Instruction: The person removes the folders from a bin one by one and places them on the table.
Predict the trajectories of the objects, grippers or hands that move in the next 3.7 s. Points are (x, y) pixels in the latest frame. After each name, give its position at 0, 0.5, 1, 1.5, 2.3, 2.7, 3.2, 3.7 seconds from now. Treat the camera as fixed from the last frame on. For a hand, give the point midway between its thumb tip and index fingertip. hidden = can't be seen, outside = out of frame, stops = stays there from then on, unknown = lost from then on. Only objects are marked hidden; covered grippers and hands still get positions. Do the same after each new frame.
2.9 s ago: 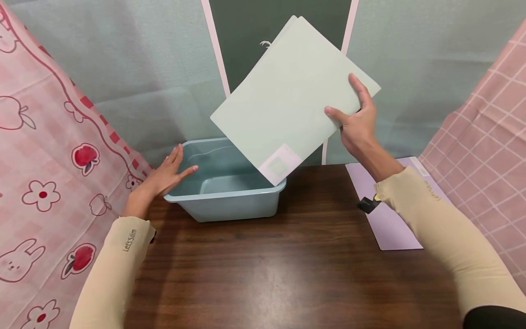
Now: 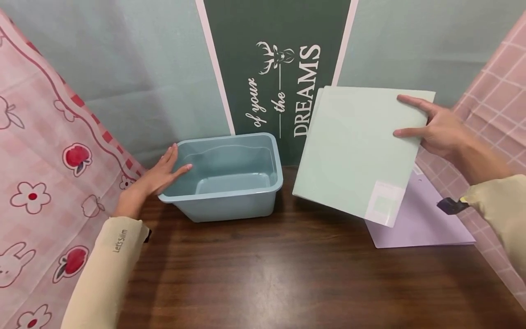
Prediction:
mint green folder: (362, 154) (346, 174) (333, 187) (323, 196) (319, 199) stops
right hand: (405, 114) (379, 133) (358, 149) (346, 160) (338, 168) stops

